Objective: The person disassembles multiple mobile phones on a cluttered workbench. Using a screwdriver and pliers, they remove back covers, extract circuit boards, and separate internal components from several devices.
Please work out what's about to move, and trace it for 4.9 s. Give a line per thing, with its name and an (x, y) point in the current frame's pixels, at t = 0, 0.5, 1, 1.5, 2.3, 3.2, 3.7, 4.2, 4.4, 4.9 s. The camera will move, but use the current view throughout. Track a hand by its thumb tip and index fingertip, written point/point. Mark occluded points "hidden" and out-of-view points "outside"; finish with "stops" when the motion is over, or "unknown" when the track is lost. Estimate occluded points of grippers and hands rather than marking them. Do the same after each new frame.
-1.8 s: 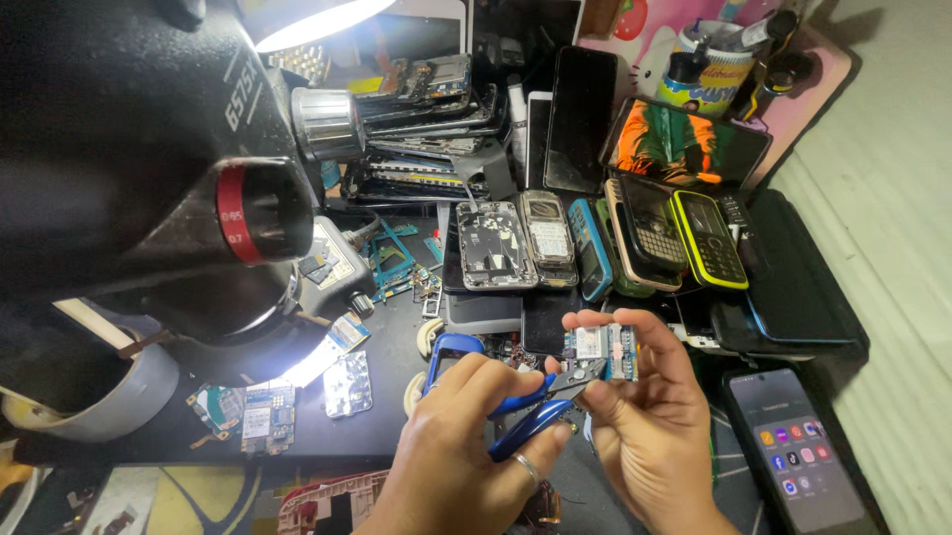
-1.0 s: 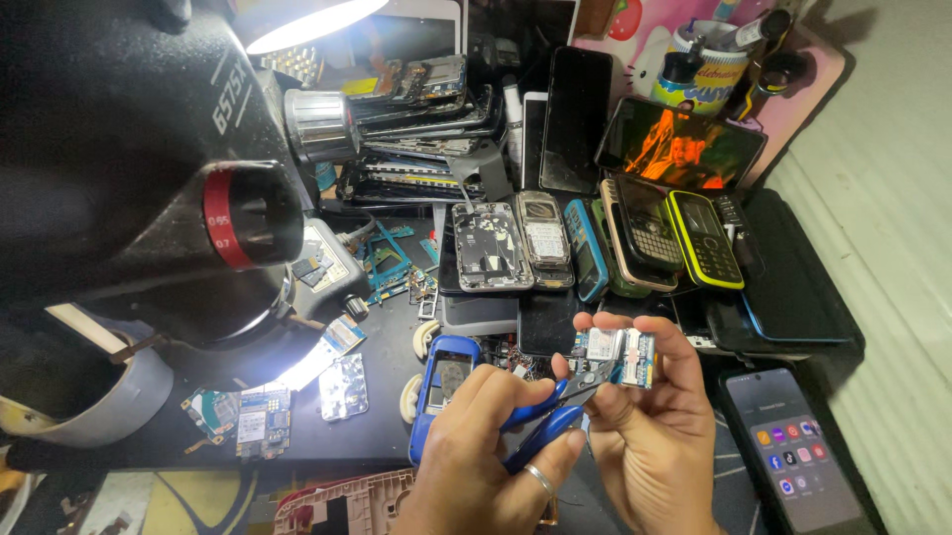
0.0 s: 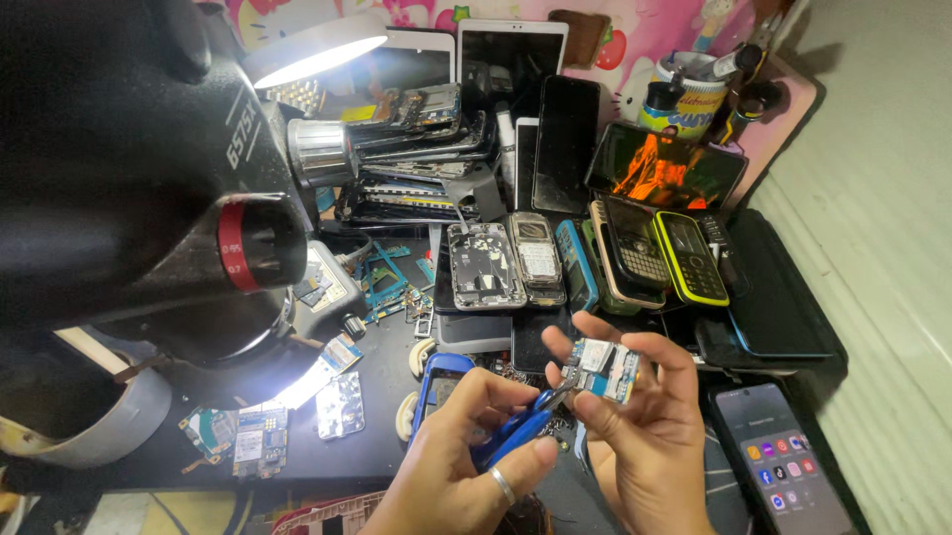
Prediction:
blue-handled cutting pliers: (533, 418) (531, 409) (531, 408) (537, 417) (537, 397) (500, 405) (509, 416) (516, 399) (484, 390) (480, 369)
small phone circuit board: (602, 370) (594, 374) (584, 378) (594, 383) (596, 375) (590, 376) (588, 407) (595, 395) (604, 408) (567, 451)
left hand: (551, 454)/(534, 409) (528, 447)/(514, 377) (529, 444)/(513, 383) (537, 445)/(531, 396) (537, 429)/(529, 422) (494, 436)/(493, 423) (518, 447)/(505, 411) (499, 455)/(512, 375) (475, 437)/(478, 378) (467, 417)/(468, 364)
right hand: (580, 399)/(625, 338) (571, 403)/(615, 345) (564, 414)/(608, 357) (607, 398)/(623, 367) (601, 384)/(598, 330) (588, 373)/(569, 352) (575, 384)/(567, 385) (586, 370)/(578, 372) (590, 383)/(583, 385) (530, 460)/(531, 462)

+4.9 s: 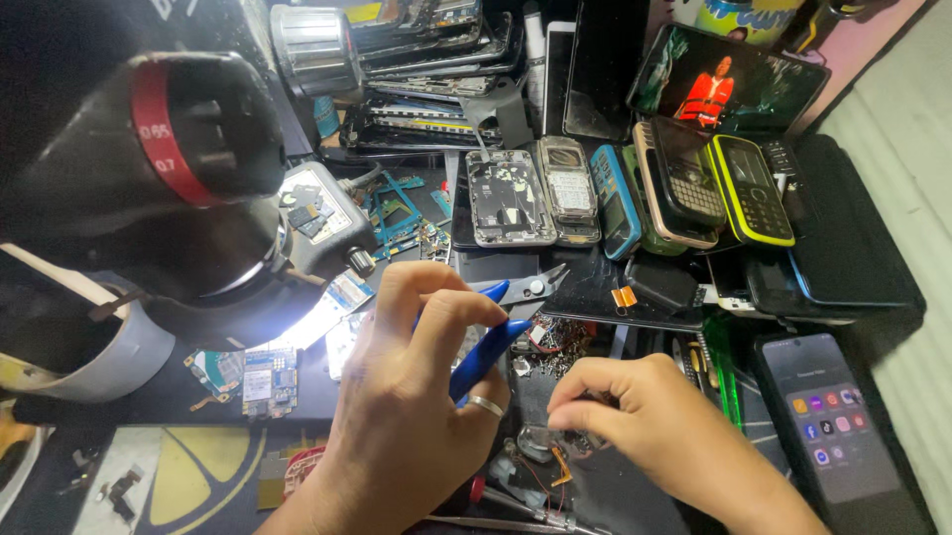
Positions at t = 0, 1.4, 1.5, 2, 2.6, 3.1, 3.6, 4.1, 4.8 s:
blue-handled cutting pliers: (500, 320) (508, 337) (496, 332) (485, 344) (489, 356) hidden hidden hidden (446, 310)
small phone circuit board: (592, 409) (580, 339) (581, 337) (581, 335) (562, 366) (406, 359) (308, 301) (326, 291) (326, 291)
left hand: (484, 373)/(486, 314) (530, 380)/(509, 301) (520, 364)/(497, 295) (509, 365)/(493, 306) (520, 367)/(503, 324) outside/(566, 534) outside/(554, 530) (538, 466)/(540, 472) (460, 345)/(436, 287)
right hand: (551, 417)/(552, 418) (614, 347)/(585, 295) (614, 347)/(585, 295) (614, 346)/(586, 295) (612, 344)/(592, 368) (465, 372)/(460, 347) (322, 356)/(338, 348) (598, 270)/(632, 287) (765, 222)/(788, 202)

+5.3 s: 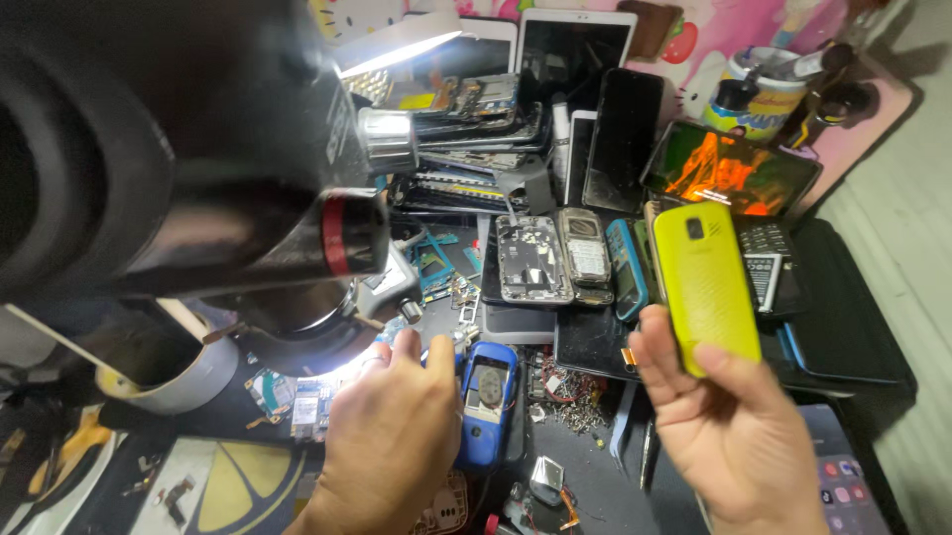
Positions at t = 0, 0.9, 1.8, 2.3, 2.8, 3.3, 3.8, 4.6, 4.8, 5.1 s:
blue-handled cutting pliers: (465, 343) (421, 326) (427, 340) (430, 348) stops
yellow and black keypad phone: (707, 290) (620, 350) (621, 362) (679, 338) (660, 346) (672, 335) (677, 341) stops
yellow phone back cover: (707, 287) (617, 347) (610, 355) (671, 331) (649, 339) (664, 329) (668, 333) stops
red-capped screwdriver: (558, 533) (558, 533) (558, 533) (558, 533) (558, 533) (558, 533) (583, 526) outside outside outside
left hand: (437, 389)/(431, 366) (433, 354)/(427, 349) (454, 357)/(443, 355) outside outside outside outside outside outside outside
right hand: (705, 357)/(695, 303) (656, 344)/(620, 315) (629, 370)/(595, 316) (684, 351)/(661, 304) (663, 353)/(641, 315) (677, 347)/(658, 307) (682, 348)/(662, 308) stops

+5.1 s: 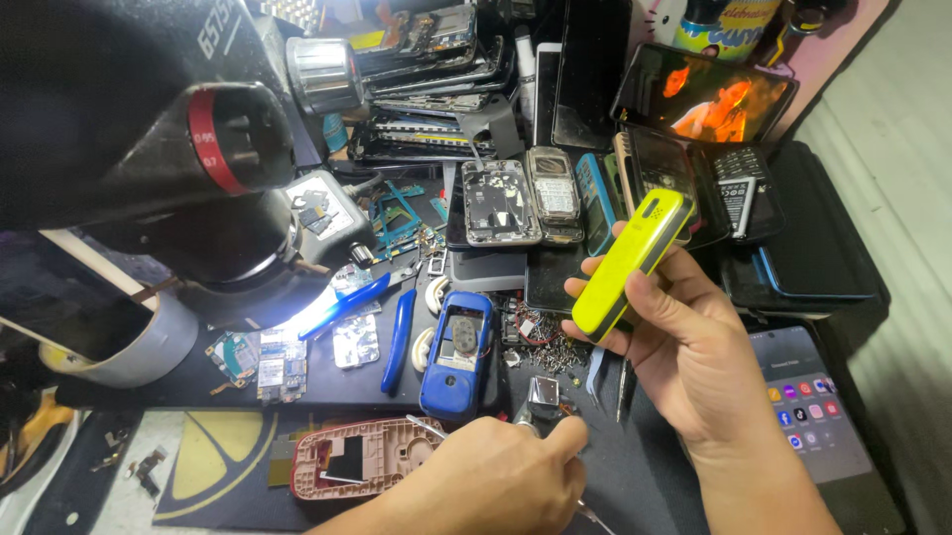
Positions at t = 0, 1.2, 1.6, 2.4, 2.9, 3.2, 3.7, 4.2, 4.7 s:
yellow and black keypad phone: (631, 266) (624, 290) (554, 316) (540, 335) (552, 330) (585, 318) (624, 295) (601, 305) (607, 304)
yellow phone back cover: (626, 262) (624, 288) (554, 316) (536, 339) (546, 335) (581, 324) (622, 298) (601, 305) (607, 304)
red-capped screwdriver: (571, 493) (426, 333) (465, 357) (477, 347) (482, 343) (476, 347) (447, 355) (367, 343) (372, 321)
thin metal pry tool: (431, 428) (404, 281) (469, 305) (464, 285) hidden hidden hidden hidden hidden
left hand: (562, 499)/(539, 486) (461, 310)/(467, 271) (507, 339)/(515, 296) (465, 310)/(455, 298) (471, 336)/(466, 301) (449, 355)/(453, 334) (396, 426)/(406, 386) (351, 430)/(358, 389) (392, 408)/(370, 354)
right hand: (639, 275)/(620, 233) (597, 308)/(570, 253) (507, 379)/(506, 311) (490, 398)/(500, 308) (531, 367)/(528, 300) (538, 360)/(549, 289) (563, 330)/(577, 262) (644, 281)/(559, 270) (661, 260)/(558, 262)

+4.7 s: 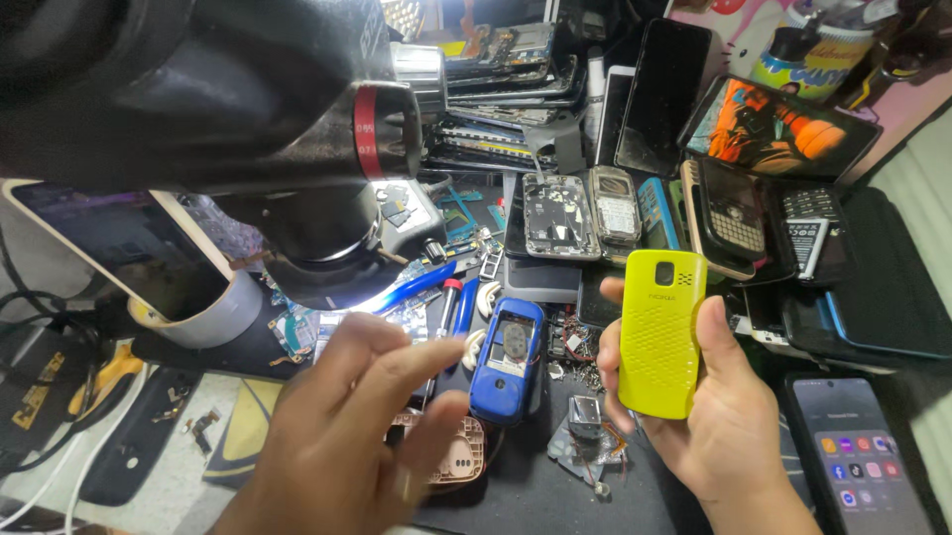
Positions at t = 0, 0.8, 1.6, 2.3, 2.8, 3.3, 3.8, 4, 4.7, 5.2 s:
yellow and black keypad phone: (662, 334) (644, 333) (625, 353) (626, 370) (631, 379) (631, 386) (629, 418) (631, 436) (652, 348) (658, 359)
yellow phone back cover: (662, 334) (642, 333) (625, 353) (634, 366) (638, 377) (639, 383) (636, 413) (639, 428) (648, 338) (652, 350)
thin metal pry tool: hidden (621, 409) (572, 404) (476, 401) (486, 419) (489, 421) hidden hidden hidden hidden
left hand: (453, 412)/(438, 358) (552, 447)/(557, 409) (602, 415)/(580, 400) (563, 374)/(509, 359) (577, 383)/(534, 382) (562, 404)/(535, 417) (565, 467)/(530, 455) (571, 486)/(570, 460) (611, 412)/(577, 427) (597, 407)/(577, 403)
right hand: (724, 297)/(614, 288) (713, 309)/(612, 321) (679, 312)/(625, 263) (651, 315)/(597, 294) (646, 322)/(584, 309) (638, 334)/(581, 312) (610, 352)/(553, 337) (602, 369)/(551, 364) (631, 353)/(632, 295) (607, 369)/(639, 308)

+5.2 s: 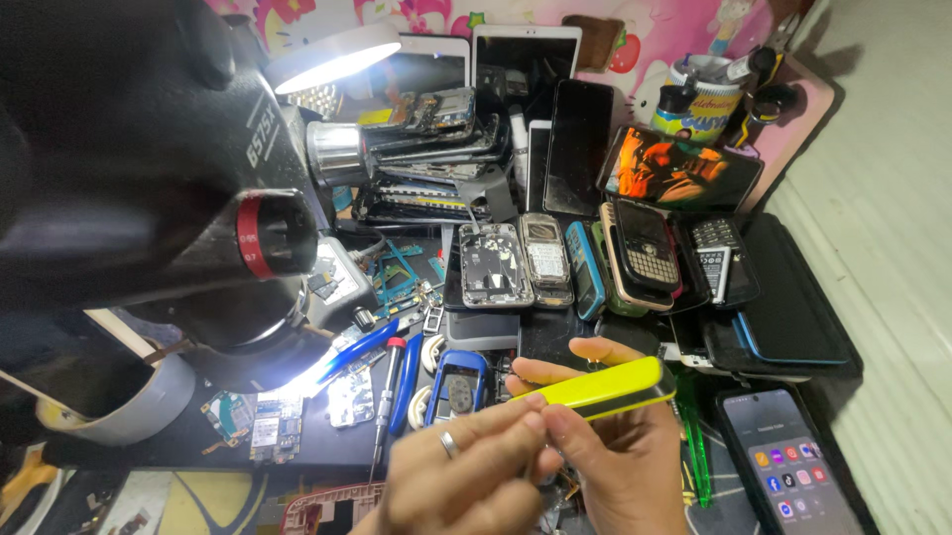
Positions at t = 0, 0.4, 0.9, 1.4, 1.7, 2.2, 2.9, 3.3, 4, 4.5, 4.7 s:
yellow and black keypad phone: (598, 394) (596, 400) (613, 394) (620, 406) (602, 386) (571, 401) (567, 427) (576, 414) (549, 457) (538, 455) (523, 477)
yellow phone back cover: (592, 385) (592, 390) (602, 376) (618, 384) (592, 355) (491, 298) (472, 302) (459, 316) (452, 515) (446, 484) (430, 517)
thin metal pry tool: hidden (440, 505) (544, 444) (455, 531) (425, 466) (381, 398) (376, 383) (351, 459) outside hidden hidden
left hand: (540, 451)/(520, 450) (535, 449)/(497, 459) (567, 453)/(534, 470) (537, 431)/(518, 437) (509, 401)/(500, 398) (468, 359)/(458, 351) (449, 342)/(445, 335) (439, 376)/(429, 370) outside outside/(421, 455) outside/(419, 475)
right hand: (552, 409)/(577, 345) (544, 420)/(569, 345) (571, 395)/(600, 343) (596, 399)/(626, 331) (596, 397)/(587, 310) (574, 393)/(537, 346) (574, 361)/(523, 367) (585, 355)/(538, 360) (511, 436)/(499, 391) (496, 456)/(503, 402) (487, 469)/(487, 418)

